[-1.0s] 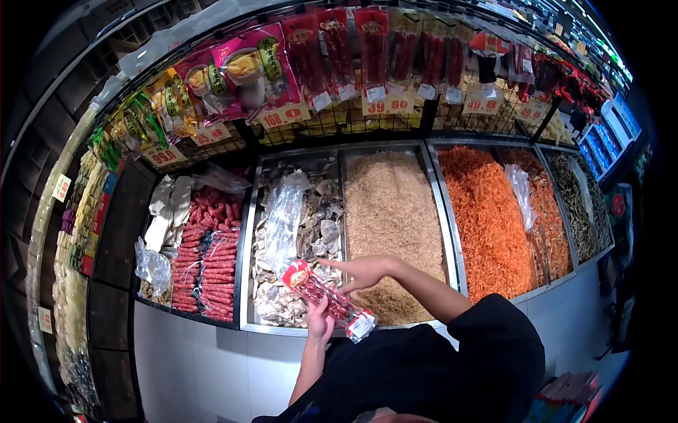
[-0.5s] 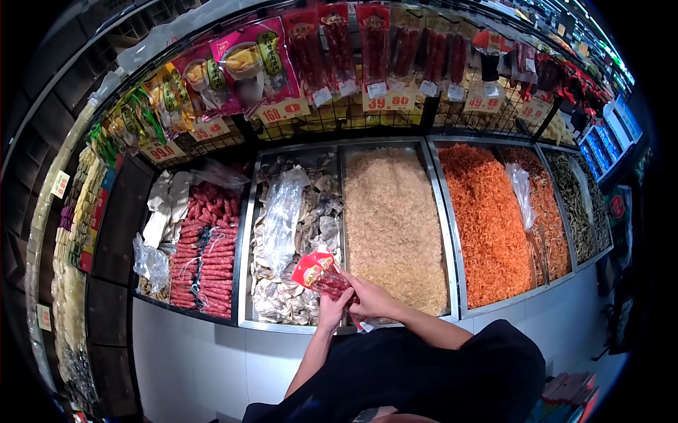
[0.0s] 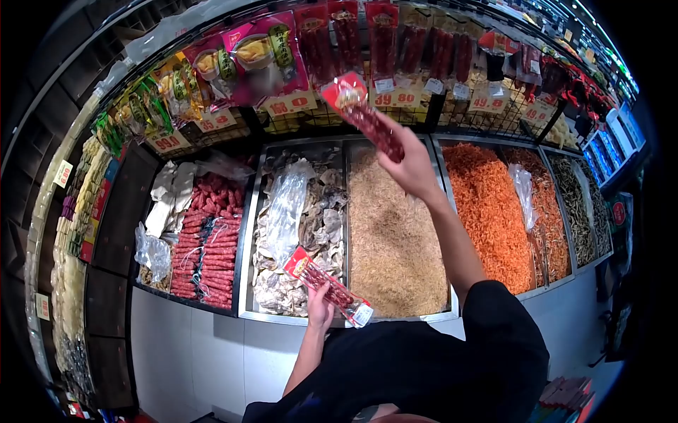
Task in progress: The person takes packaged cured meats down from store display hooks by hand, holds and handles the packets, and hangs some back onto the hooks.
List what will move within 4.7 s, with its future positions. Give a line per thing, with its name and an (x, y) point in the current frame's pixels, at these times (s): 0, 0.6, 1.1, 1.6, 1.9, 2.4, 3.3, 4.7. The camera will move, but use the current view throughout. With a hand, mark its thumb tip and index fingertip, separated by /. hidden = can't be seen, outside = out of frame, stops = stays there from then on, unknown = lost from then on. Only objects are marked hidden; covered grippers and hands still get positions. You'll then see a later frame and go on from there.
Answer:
red sausage packet: (371, 124) (367, 56) (363, 51) (351, 43) (350, 44) (350, 44) hidden hidden
red sausage packet: (328, 287) (324, 291) (323, 290) (323, 288) (329, 282) (349, 251) (369, 63) (346, 46)
right hand: (383, 156)/(382, 116) (367, 75)/(375, 42) (361, 72)/(369, 41) (349, 65)/(359, 37) (339, 185)/(334, 162) (354, 264)/(339, 236) (370, 85)/(373, 49) (350, 100)/(357, 73)

